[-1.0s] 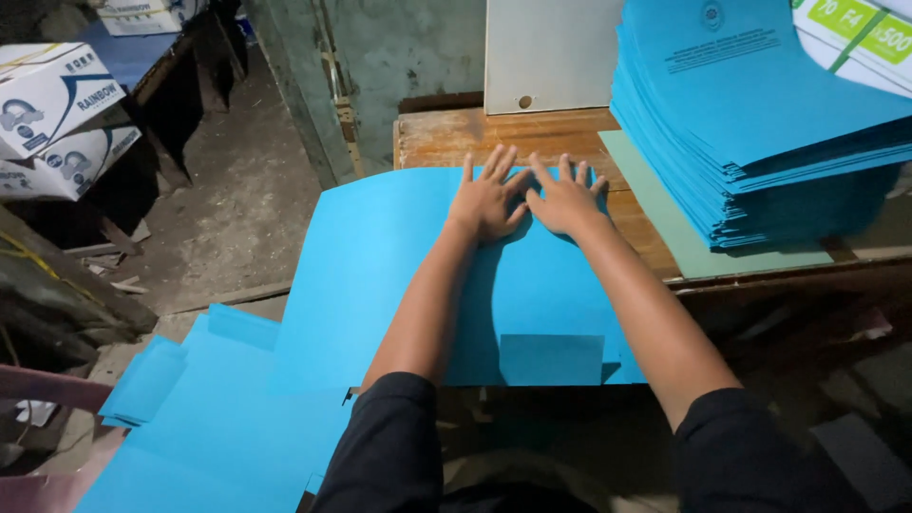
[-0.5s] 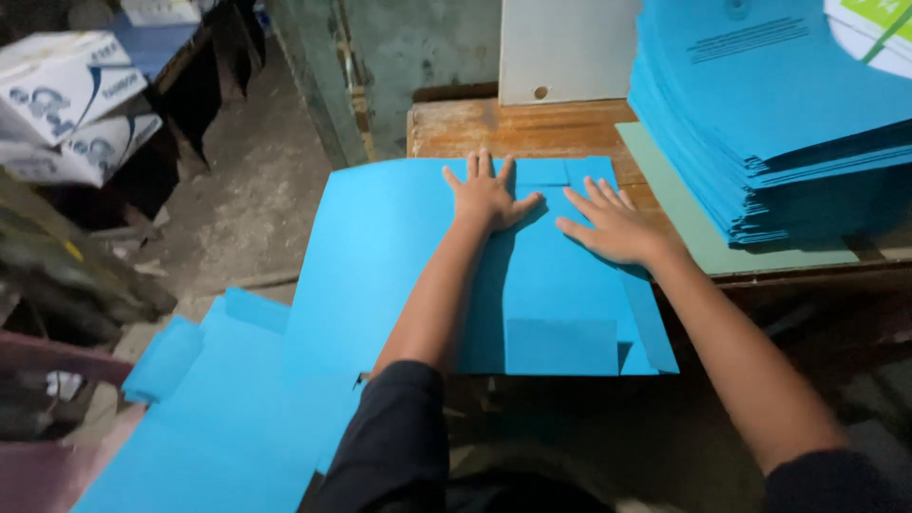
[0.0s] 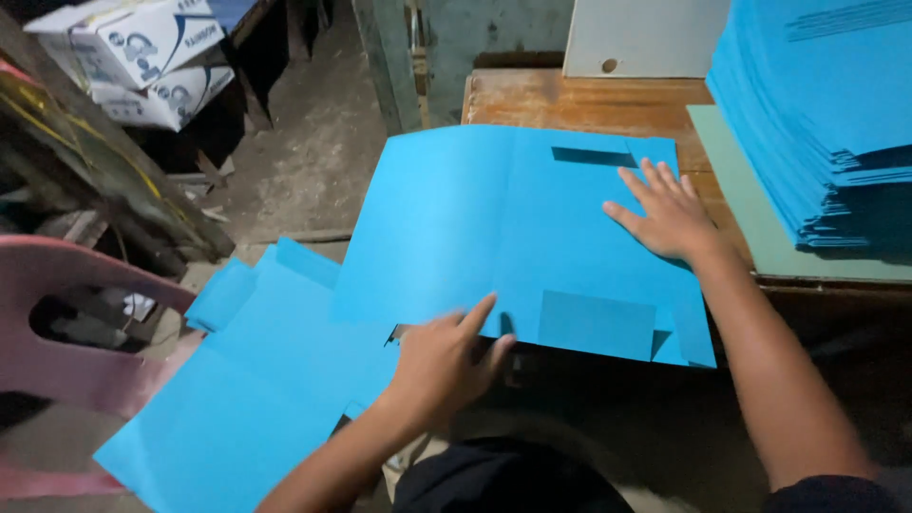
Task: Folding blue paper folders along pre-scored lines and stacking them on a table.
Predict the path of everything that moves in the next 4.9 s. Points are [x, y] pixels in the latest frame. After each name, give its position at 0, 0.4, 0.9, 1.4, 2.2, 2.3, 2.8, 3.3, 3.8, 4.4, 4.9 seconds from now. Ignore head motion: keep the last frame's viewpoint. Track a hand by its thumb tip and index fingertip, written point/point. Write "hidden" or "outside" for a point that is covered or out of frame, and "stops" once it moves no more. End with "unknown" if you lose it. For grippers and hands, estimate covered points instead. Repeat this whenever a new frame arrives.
blue paper folder with printed emblem: [524, 242] [540, 213] [621, 219] [627, 205] [625, 204] [623, 203] [611, 208] [592, 203] [609, 207] [716, 140] [901, 61]
left hand: [507, 345]/[493, 299] [516, 313]/[480, 258] [559, 322]/[588, 300] [531, 257]/[536, 213] [545, 238]/[536, 192] [549, 268]/[533, 211] [548, 280]/[526, 216] [549, 276]/[526, 213] [543, 274]/[531, 209] [543, 260]/[543, 208] [546, 265]/[544, 209]
right hand: [603, 207]/[623, 173] [607, 182]/[631, 155] [718, 121]/[709, 130] [547, 221]/[560, 184] [543, 210]/[558, 183] [542, 203]/[552, 179] [523, 133]/[531, 118] [617, 195]/[651, 170] [668, 345]/[651, 331] [745, 264]/[752, 256] [801, 199]/[880, 161]

